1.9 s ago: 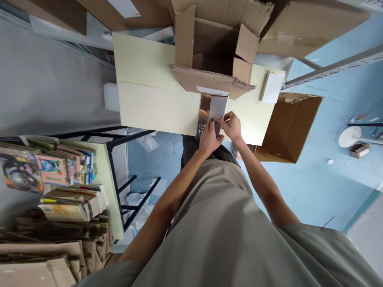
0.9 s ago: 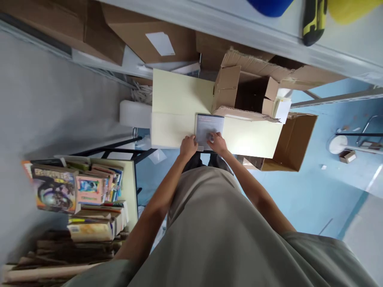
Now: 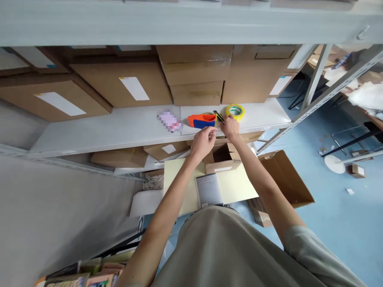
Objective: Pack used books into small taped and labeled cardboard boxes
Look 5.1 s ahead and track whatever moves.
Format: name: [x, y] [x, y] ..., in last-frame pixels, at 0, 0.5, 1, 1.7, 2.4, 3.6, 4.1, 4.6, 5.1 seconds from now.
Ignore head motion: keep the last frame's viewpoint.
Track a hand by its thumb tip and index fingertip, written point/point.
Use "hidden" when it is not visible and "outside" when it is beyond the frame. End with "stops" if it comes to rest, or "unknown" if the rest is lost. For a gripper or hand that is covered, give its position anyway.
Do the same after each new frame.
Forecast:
yellow and black utility knife: [220, 117] [232, 126] [229, 192] [201, 185] [203, 196] [232, 180] [227, 120] [224, 121] [224, 121]
left hand: [214, 133]/[218, 132] [190, 174]/[191, 170] [202, 199]/[200, 188] [194, 194]/[197, 184] [199, 195]/[198, 183] [208, 184]/[211, 184] [235, 138]/[239, 138] [193, 174]/[195, 170] [203, 193]/[202, 188]
right hand: [222, 123]/[223, 120] [234, 134]/[234, 127] [232, 198]/[230, 194] [202, 191]/[201, 182] [206, 202]/[204, 191] [232, 189]/[232, 175] [231, 126]/[231, 120] [226, 144]/[223, 142] [220, 186]/[220, 187]

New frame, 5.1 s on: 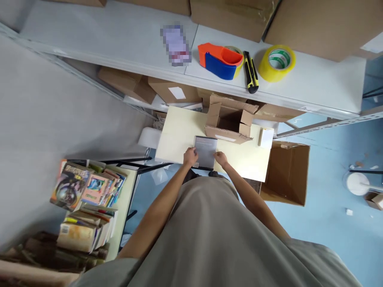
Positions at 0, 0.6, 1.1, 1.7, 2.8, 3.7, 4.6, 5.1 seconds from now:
thin book with grey-white cover: [205, 152] [199, 152] [194, 144] [162, 117] [173, 134] [178, 125] stops
small brown cardboard box: [229, 120] [229, 120] [229, 120] [229, 120] [229, 120] [229, 120] [227, 124] [216, 143]
left hand: [196, 153]/[197, 148] [182, 155]/[187, 147] [166, 128]/[184, 139] [154, 122]/[159, 124] [171, 140]/[164, 126] [174, 132]/[171, 122] [209, 121]/[208, 122] [206, 141]/[195, 130]
right hand: [213, 154]/[214, 154] [199, 150]/[204, 153] [188, 147]/[195, 146] [146, 131]/[169, 112] [177, 130]/[181, 134] unknown

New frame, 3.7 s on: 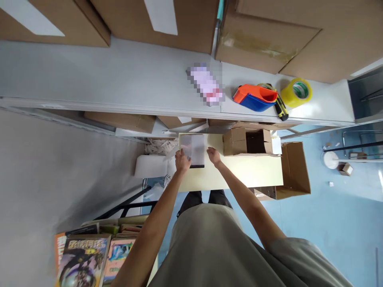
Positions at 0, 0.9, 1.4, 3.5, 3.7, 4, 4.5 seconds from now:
thin book with grey-white cover: [193, 150] [199, 150] [199, 150] [193, 148] [193, 148] [194, 147] [320, 134]
small brown cardboard box: [248, 141] [251, 143] [244, 162] stops
left hand: [191, 158]/[185, 148] [238, 144]/[231, 144] [236, 163]/[219, 153] [197, 158]/[198, 153] [195, 156]/[196, 151] [190, 149]/[190, 147] [236, 159]/[235, 152]

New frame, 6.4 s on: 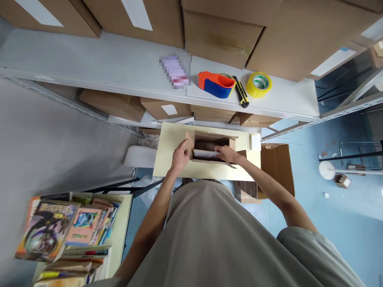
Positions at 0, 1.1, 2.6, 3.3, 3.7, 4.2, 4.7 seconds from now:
orange and blue tape dispenser: [217, 84] [217, 84] [217, 84] [206, 114] [196, 141] [193, 154] [199, 155]
left hand: [186, 150]/[188, 140] [200, 164]/[201, 153] [201, 125]/[206, 120] [196, 134]/[195, 132] [193, 154]/[191, 155] [183, 143]/[182, 147] [184, 146]/[185, 150]
right hand: [216, 156]/[216, 155] [232, 157]/[229, 149] [230, 117]/[227, 109] [203, 123]/[202, 120] [193, 150]/[194, 148] [194, 163]/[203, 160] [196, 155]/[213, 158]

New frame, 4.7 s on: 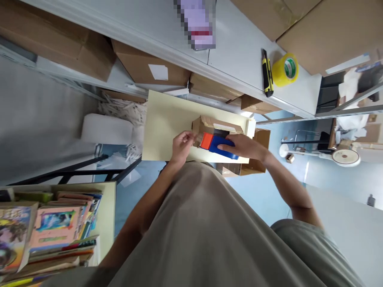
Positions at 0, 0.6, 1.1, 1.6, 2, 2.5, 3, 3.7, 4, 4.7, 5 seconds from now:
small brown cardboard box: [215, 132] [215, 132] [215, 132] [217, 134] [218, 135] [216, 135] [208, 135] [209, 136] [211, 135] [216, 132] [212, 125]
orange and blue tape dispenser: [218, 145] [220, 135] [219, 135] [214, 134] [229, 133] [260, 138] [262, 140] [235, 140] [238, 140] [245, 132] [246, 138]
right hand: [217, 146]/[230, 149] [211, 133]/[230, 139] [211, 134]/[227, 138] [204, 135]/[219, 134] [217, 134]/[232, 134] [253, 138]/[265, 140] [257, 133]/[260, 137] [235, 142]/[238, 143] [235, 140]/[237, 143] [249, 132]/[240, 137] [250, 140]/[240, 143]

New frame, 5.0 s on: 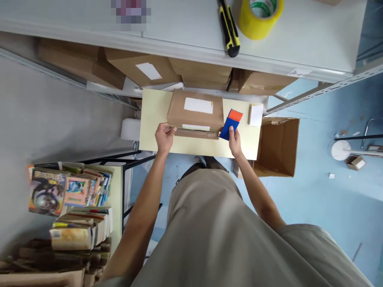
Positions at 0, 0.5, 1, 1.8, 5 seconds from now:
small brown cardboard box: [195, 113] [183, 115] [183, 115] [183, 115] hidden
orange and blue tape dispenser: [231, 124] [217, 135] [215, 162] [216, 166] [229, 120]
left hand: [175, 125]/[170, 125] [167, 140]/[158, 133] [200, 172]/[199, 161] [202, 172]/[201, 171] unknown
right hand: [233, 125]/[228, 132] [216, 138]/[217, 141] [213, 169]/[217, 160] [216, 177]/[217, 164] [230, 127]/[230, 121]

